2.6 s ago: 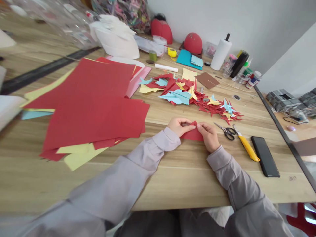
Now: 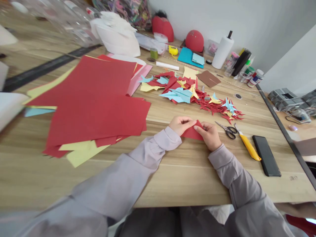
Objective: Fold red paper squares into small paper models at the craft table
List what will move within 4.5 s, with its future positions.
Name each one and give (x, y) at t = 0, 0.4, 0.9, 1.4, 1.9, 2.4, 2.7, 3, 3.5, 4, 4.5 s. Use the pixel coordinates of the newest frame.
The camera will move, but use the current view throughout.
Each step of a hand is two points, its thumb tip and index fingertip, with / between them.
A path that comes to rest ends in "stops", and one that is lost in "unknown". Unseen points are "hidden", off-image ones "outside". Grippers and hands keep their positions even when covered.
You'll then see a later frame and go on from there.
small folded red paper: (194, 132) (195, 135) (195, 135) (196, 136) (197, 136) (197, 135) (197, 134) (198, 132) (198, 131) (197, 136) (196, 138)
left hand: (199, 122)/(197, 125) (197, 124)/(196, 126) (198, 126)/(196, 129) (198, 128)/(197, 130) (199, 129)/(197, 131) (199, 127)/(195, 130) (201, 126)/(186, 130) (199, 123)/(189, 128) (197, 120)/(185, 126) (199, 130)/(194, 130) (199, 134)/(193, 135)
right hand: (193, 126)/(197, 132) (197, 123)/(198, 131) (196, 125)/(198, 127) (196, 124)/(199, 127) (196, 125)/(201, 130) (199, 123)/(202, 128) (200, 122)/(203, 128) (202, 121)/(205, 126) (203, 120)/(206, 126) (198, 124)/(203, 129) (195, 126)/(199, 131)

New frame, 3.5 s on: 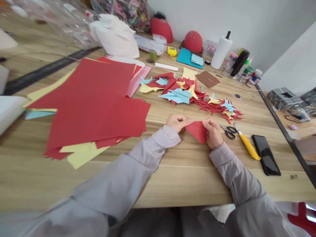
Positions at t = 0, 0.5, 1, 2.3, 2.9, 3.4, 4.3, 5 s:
small folded red paper: (197, 131) (196, 136) (196, 138) (195, 134) (196, 138) (196, 136) (196, 136) (194, 137)
left hand: (196, 121)/(184, 126) (198, 131)/(193, 131) (198, 134)/(193, 135) (198, 132)/(195, 131) (200, 135)/(198, 135) (200, 132)/(197, 132) (199, 130)/(197, 129) (197, 130)/(193, 129)
right hand: (203, 120)/(205, 126) (198, 124)/(202, 129) (194, 126)/(199, 131) (199, 123)/(200, 130) (197, 125)/(203, 133) (199, 122)/(203, 130) (198, 123)/(201, 129) (194, 124)/(197, 130)

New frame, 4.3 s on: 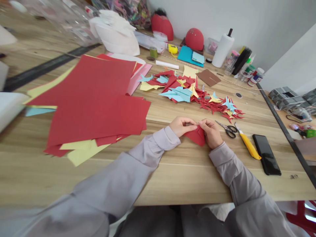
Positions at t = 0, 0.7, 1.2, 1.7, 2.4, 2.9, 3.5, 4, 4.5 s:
left hand: (199, 129)/(197, 128) (198, 128)/(194, 128) (199, 128)/(193, 128) (198, 128)/(196, 127) (198, 127)/(194, 127) (198, 125)/(193, 126) (199, 123)/(186, 126) (201, 130)/(196, 129) (198, 127)/(197, 126)

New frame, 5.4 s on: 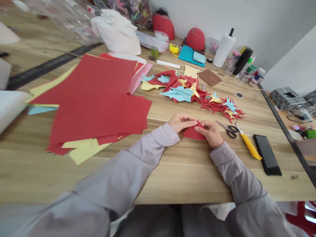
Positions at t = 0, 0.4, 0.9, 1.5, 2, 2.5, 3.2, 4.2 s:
left hand: (199, 124)/(197, 122) (200, 126)/(193, 124) (199, 124)/(192, 123) (195, 118)/(189, 118) (198, 123)/(195, 122) (198, 120)/(195, 120) (198, 123)/(197, 118) (198, 126)/(197, 120)
right hand: (194, 128)/(199, 131) (192, 130)/(197, 131) (197, 123)/(198, 128) (202, 119)/(203, 127) (196, 123)/(198, 128) (205, 117)/(205, 126) (199, 122)/(199, 122) (198, 123)/(200, 123)

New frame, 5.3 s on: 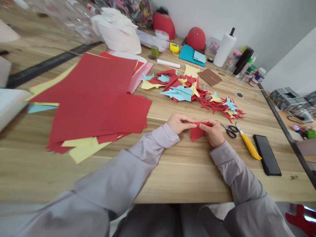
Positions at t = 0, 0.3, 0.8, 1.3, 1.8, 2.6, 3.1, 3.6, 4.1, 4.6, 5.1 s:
left hand: (199, 127)/(197, 124) (199, 128)/(198, 123) (199, 128)/(198, 124) (198, 124)/(197, 121) (199, 123)/(197, 121) (197, 118)/(194, 120) (198, 121)/(195, 121) (198, 123)/(196, 123) (200, 125)/(196, 124) (199, 118)/(196, 122) (199, 123)/(195, 125)

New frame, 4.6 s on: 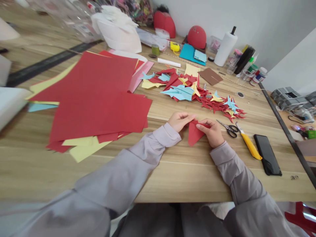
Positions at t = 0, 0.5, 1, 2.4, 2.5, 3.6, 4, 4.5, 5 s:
left hand: (199, 118)/(196, 122) (199, 123)/(195, 125) (199, 120)/(194, 123) (199, 122)/(196, 122) (199, 123)/(196, 122) (199, 122)/(197, 117) (199, 124)/(196, 119) (199, 125)/(196, 119) (199, 122)/(196, 116)

